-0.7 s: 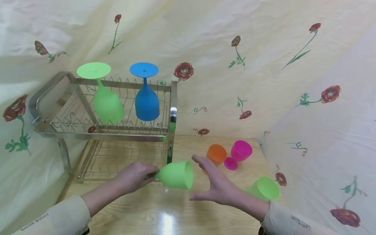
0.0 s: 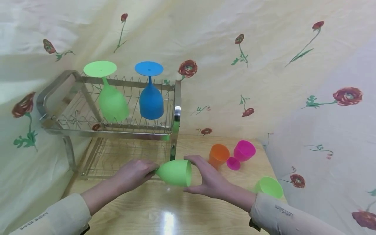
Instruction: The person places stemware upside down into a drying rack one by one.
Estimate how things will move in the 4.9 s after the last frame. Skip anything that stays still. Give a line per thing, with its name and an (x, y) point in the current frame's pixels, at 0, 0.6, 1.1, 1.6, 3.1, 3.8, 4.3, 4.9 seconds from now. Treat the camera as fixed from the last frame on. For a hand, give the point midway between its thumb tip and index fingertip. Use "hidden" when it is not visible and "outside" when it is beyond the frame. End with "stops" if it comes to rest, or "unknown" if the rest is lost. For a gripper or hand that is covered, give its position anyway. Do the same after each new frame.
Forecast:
green plastic goblet: (171, 173) (172, 175) (167, 176) (165, 174) (156, 173) (153, 173) (134, 177) (104, 162)
left hand: (162, 174) (157, 170) (136, 171) (141, 181) (161, 171) (158, 171) (138, 175) (109, 162)
right hand: (190, 174) (192, 178) (187, 181) (185, 180) (176, 179) (173, 180) (187, 166) (187, 116)

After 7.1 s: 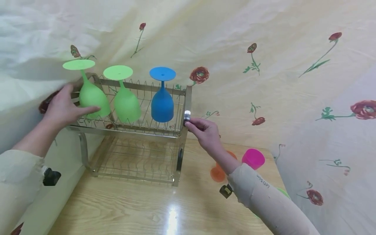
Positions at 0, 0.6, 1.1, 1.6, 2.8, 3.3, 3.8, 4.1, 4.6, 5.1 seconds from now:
orange plastic goblet: (222, 168) (222, 168) (222, 168) (222, 168) (222, 168) (218, 157) (212, 153) (206, 157) (200, 164) (196, 167)
left hand: (95, 93) (95, 95) (80, 113) (89, 147) (135, 169) (136, 172) (153, 181) (172, 185) (196, 184) (196, 185)
right hand: (192, 124) (191, 124) (192, 123) (223, 135) unknown

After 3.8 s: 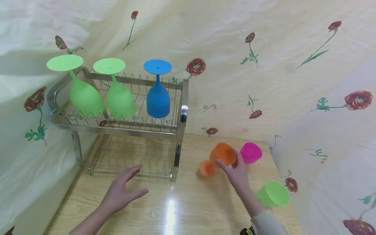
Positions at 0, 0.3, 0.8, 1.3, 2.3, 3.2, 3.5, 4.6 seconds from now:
orange plastic goblet: (220, 157) (217, 163) (206, 170) (201, 170) (180, 171) (167, 180) (166, 181) (162, 178)
left hand: (151, 178) (171, 181) (195, 179) (195, 180) (177, 179) (162, 180) (162, 179) (156, 184)
right hand: (229, 154) (225, 159) (216, 165) (211, 165) (207, 166) (185, 177) (184, 179) (183, 180)

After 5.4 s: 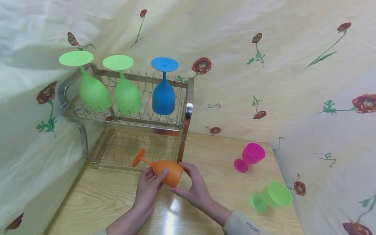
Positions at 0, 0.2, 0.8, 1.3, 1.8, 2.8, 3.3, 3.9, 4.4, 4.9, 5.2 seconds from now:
orange plastic goblet: (163, 170) (161, 170) (156, 171) (138, 172) (123, 166) (109, 150) (108, 147) (108, 149) stops
left hand: (165, 167) (164, 166) (159, 167) (142, 168) (131, 165) (117, 150) (115, 148) (114, 149) (113, 152) (113, 154) (109, 156)
right hand: (181, 176) (179, 177) (177, 179) (204, 134) (196, 106) (194, 113) stops

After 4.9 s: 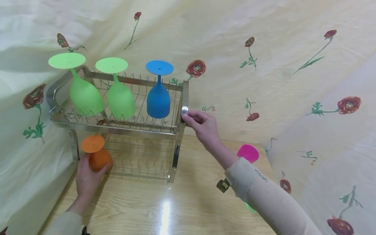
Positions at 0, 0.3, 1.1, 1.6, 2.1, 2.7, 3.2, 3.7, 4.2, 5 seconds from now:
green plastic goblet: (251, 208) (251, 208) (251, 208) (251, 208) (251, 208) (251, 208) (268, 194) (245, 183) (213, 176) (188, 174)
left hand: (106, 159) (102, 161) (122, 170) (134, 168) (137, 166) (139, 169) (139, 171) (142, 175) (160, 180) (179, 183)
right hand: (189, 116) (190, 116) (241, 140) (274, 166) (284, 186) (284, 199) (276, 195) (252, 183) (222, 176) (196, 174)

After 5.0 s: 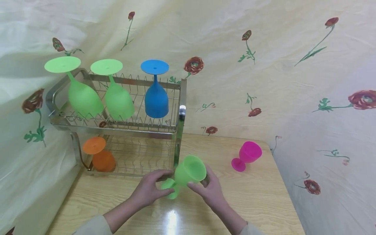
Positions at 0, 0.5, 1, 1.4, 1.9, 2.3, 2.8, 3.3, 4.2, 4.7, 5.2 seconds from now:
green plastic goblet: (187, 173) (183, 173) (176, 173) (168, 177) (166, 178) (166, 178) (167, 178) (172, 178) (167, 177) (164, 178) (162, 179)
left hand: (180, 182) (180, 181) (172, 181) (162, 181) (159, 180) (160, 180) (159, 176) (161, 178) (161, 184) (162, 178) (159, 176)
right hand: (197, 173) (193, 172) (194, 170) (192, 173) (184, 177) (182, 179) (185, 178) (189, 180) (186, 180) (182, 181) (180, 183)

